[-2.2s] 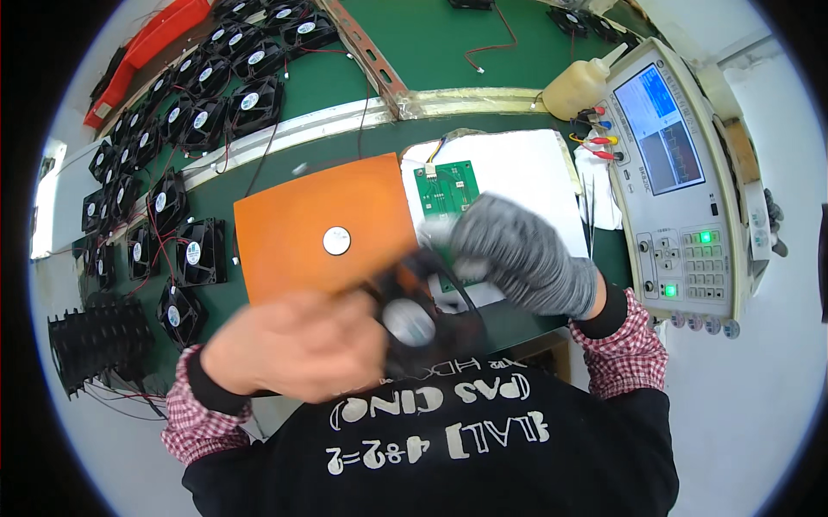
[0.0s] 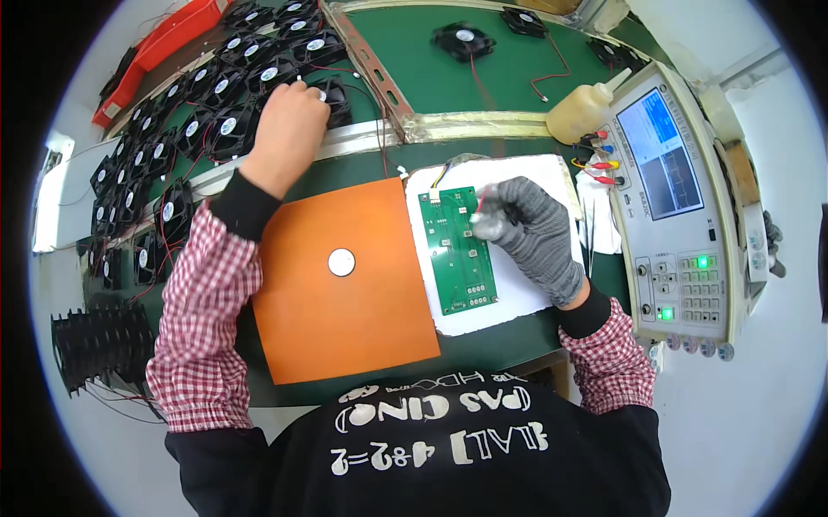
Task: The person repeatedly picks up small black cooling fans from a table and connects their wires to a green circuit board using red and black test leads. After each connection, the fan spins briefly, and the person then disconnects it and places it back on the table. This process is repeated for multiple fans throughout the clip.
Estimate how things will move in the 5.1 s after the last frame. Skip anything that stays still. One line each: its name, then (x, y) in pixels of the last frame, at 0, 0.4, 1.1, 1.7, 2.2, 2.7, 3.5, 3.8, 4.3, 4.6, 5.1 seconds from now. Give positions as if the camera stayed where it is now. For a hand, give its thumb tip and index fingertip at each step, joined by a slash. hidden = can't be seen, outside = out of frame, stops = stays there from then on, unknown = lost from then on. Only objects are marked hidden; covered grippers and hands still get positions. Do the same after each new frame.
black cooling fan: (321, 103) (198, 158) (359, 274) (240, 426) (463, 208) (458, 27) stops
black cooling fan: (272, 76) (272, 76) (272, 76) (272, 76) (272, 76) (350, 72) (275, 160) (287, 159) (307, 208) (363, 285) (374, 304)
left hand: (332, 123)/(326, 114) (279, 290)/(255, 250) (366, 320)/(373, 223) (152, 365)/(362, 442) (418, 184)/(441, 102) (349, 115)/(340, 118) (292, 239)/(286, 177) (281, 187)/(275, 160) (318, 225)/(308, 234) (383, 328)/(378, 264) (380, 345)/(365, 267)
right hand: (475, 228)/(480, 203) (464, 408)/(459, 404) (476, 236)/(463, 226) (475, 241)/(471, 228) (479, 235)/(475, 225) (477, 259)/(505, 160) (500, 239)/(493, 228) (525, 287)/(513, 271) (475, 237)/(477, 225) (472, 236)/(477, 225) (470, 242)/(476, 229)

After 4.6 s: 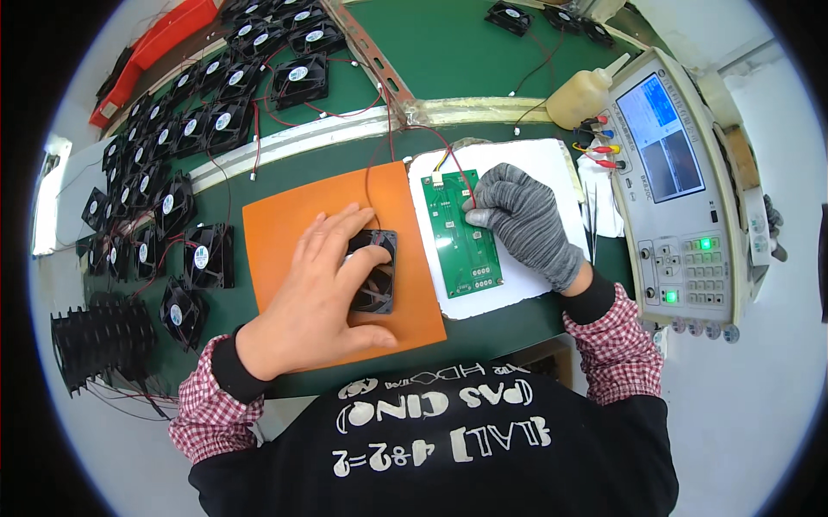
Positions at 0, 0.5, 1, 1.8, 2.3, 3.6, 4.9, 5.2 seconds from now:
black cooling fan: (364, 271) (376, 288) (230, 461) (420, 150) (246, 224) (359, 387) (511, 14) (511, 14)
black cooling fan: (228, 124) (228, 124) (228, 124) (228, 124) (228, 124) (228, 124) (107, 140) (334, 266)
left hand: (384, 316)/(379, 249) (382, 333)/(366, 251) (181, 411)/(309, 423) (436, 221)/(435, 208) (219, 175)/(227, 160) (353, 396)/(340, 331) (108, 129)/(91, 116) (319, 237)/(312, 209)
right hand: (472, 221)/(477, 209) (471, 228)/(476, 214) (471, 227)/(475, 213) (466, 273)/(452, 209) (496, 246)/(491, 238) (469, 227)/(484, 218) (474, 365)/(469, 355) (488, 210)/(482, 200)

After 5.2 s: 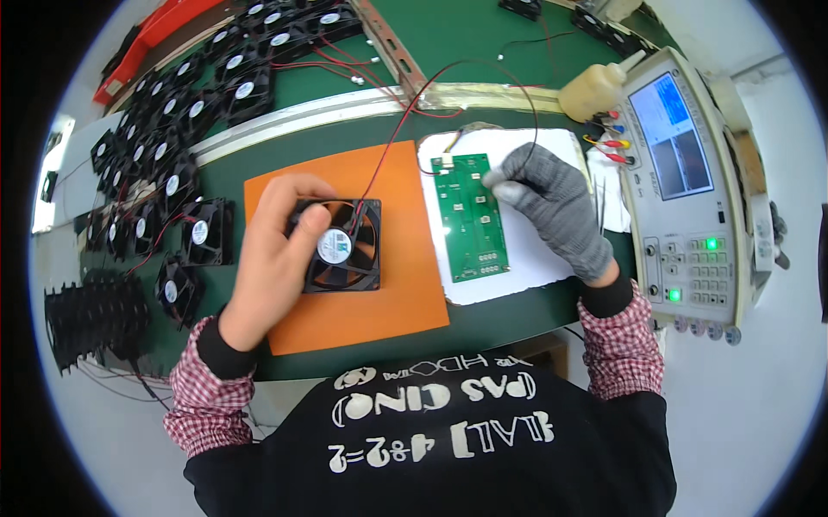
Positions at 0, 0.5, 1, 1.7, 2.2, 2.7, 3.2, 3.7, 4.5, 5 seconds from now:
black cooling fan: (339, 244) (363, 233) (226, 415) (570, 5) stops
black cooling fan: (248, 94) (248, 94) (248, 94) (317, 80) (207, 109) (373, 220) (409, 458) (544, 187) outside outside
black cooling fan: (234, 65) (234, 65) (234, 65) (234, 65) (234, 65) (234, 65) (234, 65) (234, 65) (197, 61) (358, 233)
left hand: (326, 212)/(321, 184) (374, 283)/(371, 181) (354, 461)/(349, 380) (312, 125)/(302, 121) (224, 177)/(221, 162) (379, 268)/(375, 163) (360, 410)/(348, 347) (466, 187)/(505, 74) (196, 113)/(184, 108) (359, 261)/(343, 198)
right hand: (500, 197)/(495, 187) (486, 207)/(481, 198) (488, 210)/(480, 198) (504, 205)/(514, 164) (509, 186)/(499, 168) (483, 208)/(482, 198) (479, 212)/(479, 200) (487, 208)/(488, 197) (458, 301)/(438, 266) (489, 203)/(483, 182)

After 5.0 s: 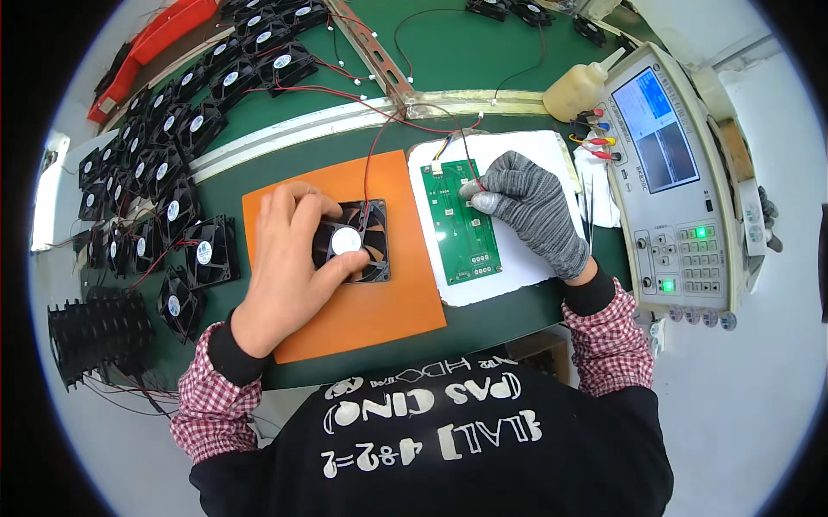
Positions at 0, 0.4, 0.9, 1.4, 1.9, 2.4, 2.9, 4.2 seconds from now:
black cooling fan: (351, 242) (368, 236) (371, 237) (372, 239) (367, 241) (215, 400) (455, 29) (455, 29)
black cooling fan: (285, 65) (285, 65) (285, 65) (285, 65) (285, 65) (285, 65) hidden (357, 232)
left hand: (354, 268)/(335, 209) (384, 286)/(371, 190) (382, 282)/(372, 190) (385, 283)/(374, 188) (385, 279)/(372, 191) (290, 458)/(282, 316) (348, 54)/outside (373, 281)/(359, 185)
right hand: (475, 205)/(469, 185) (468, 209)/(457, 192) (464, 220)/(473, 200) (470, 214)/(477, 198) (467, 215)/(473, 203) (467, 216)/(484, 208) (496, 180)/(506, 161) (477, 207)/(466, 194)

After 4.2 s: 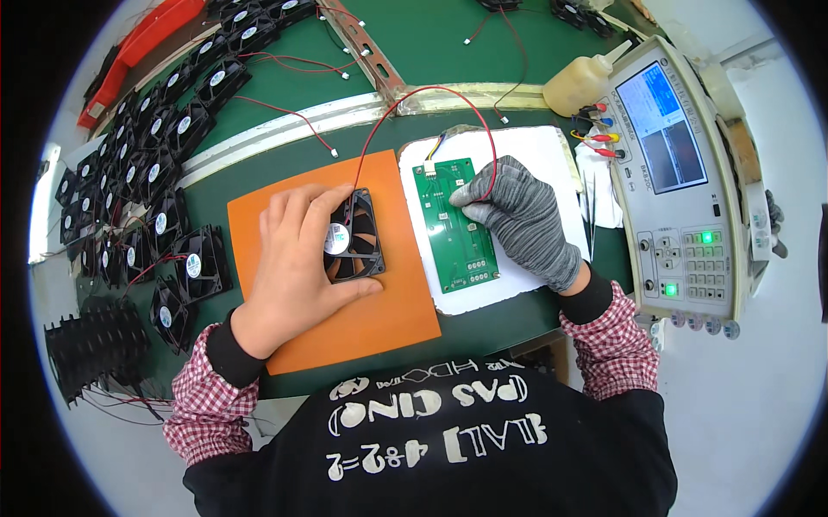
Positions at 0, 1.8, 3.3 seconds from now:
black cooling fan: (347, 238) outside outside
black cooling fan: hidden (299, 221) (204, 441)
left hand: (365, 288)/(347, 189) (277, 286)/(311, 262) (110, 412)/(291, 413)
right hand: (473, 208)/(462, 196) (478, 247)/(460, 237) (460, 218)/(461, 204)

